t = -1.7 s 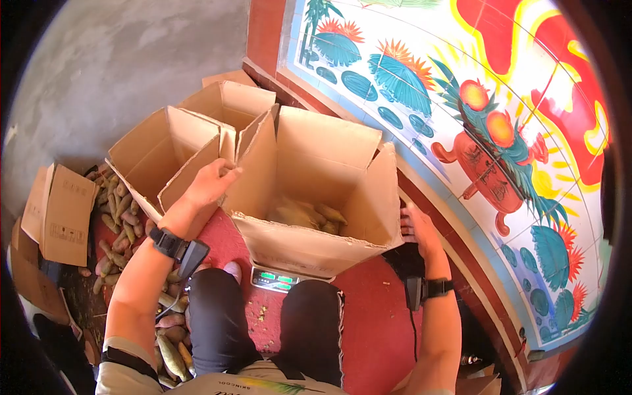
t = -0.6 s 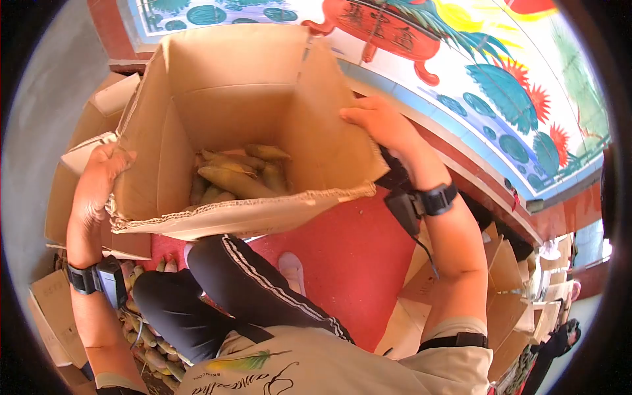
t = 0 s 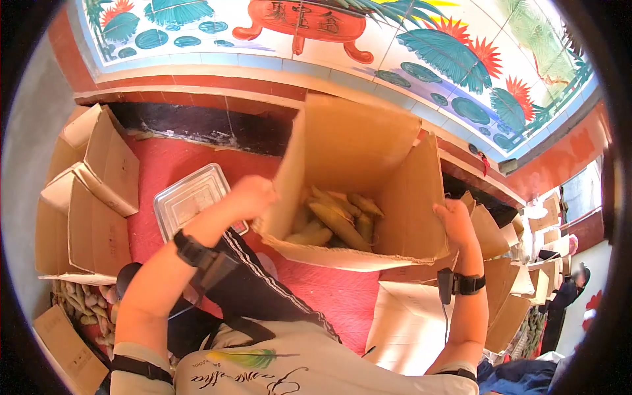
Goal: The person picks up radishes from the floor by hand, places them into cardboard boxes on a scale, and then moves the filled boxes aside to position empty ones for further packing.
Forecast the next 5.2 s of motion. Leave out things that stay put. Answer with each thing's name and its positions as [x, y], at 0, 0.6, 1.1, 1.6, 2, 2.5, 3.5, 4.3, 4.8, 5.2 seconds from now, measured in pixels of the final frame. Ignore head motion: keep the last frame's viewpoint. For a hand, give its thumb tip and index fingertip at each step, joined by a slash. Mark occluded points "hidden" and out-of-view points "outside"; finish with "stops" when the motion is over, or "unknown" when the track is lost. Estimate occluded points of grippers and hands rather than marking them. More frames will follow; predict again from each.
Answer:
open cardboard box filled with radishes: [351, 193] [388, 211] [390, 212] [389, 211] [374, 210] stops
empty open cardboard box: [486, 229] [486, 229] [486, 229] [486, 229] [472, 247] [500, 256] [115, 110] [127, 169] [131, 169] [151, 168]
left hand: [275, 200]/[266, 202] [213, 194]/[217, 197] [151, 220]/[157, 220] [153, 222]/[159, 222] [154, 226]/[160, 229] [153, 231]/[157, 230] [165, 241]/[135, 213] [152, 210]/[152, 214] [140, 210]/[146, 219] [138, 220]/[149, 215]
right hand: [433, 206]/[430, 210] [443, 217]/[448, 219] [463, 246]/[465, 250] [455, 265]/[456, 266] [453, 270]/[455, 275] [567, 238]/[567, 226] unknown

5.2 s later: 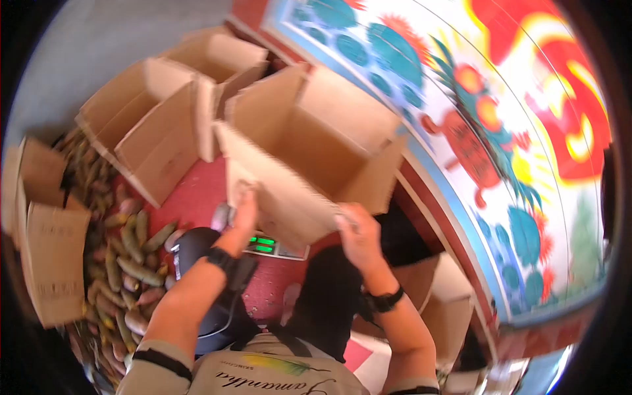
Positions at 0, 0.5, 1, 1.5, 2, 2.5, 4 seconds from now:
open cardboard box filled with radishes: [433, 308] [433, 308] [418, 309] [418, 317] [415, 350] [421, 346] [425, 373]
left hand: [251, 189]/[254, 190] [246, 185]/[240, 182] [238, 186]/[234, 184] [233, 182]/[225, 182] [237, 186]/[228, 182] stops
right hand: [339, 218]/[337, 210] [418, 240]/[415, 237] [361, 293]/[366, 291] [364, 313]/[364, 312] [384, 385]/[388, 383] [366, 344]/[367, 341] [384, 366]/[387, 363]

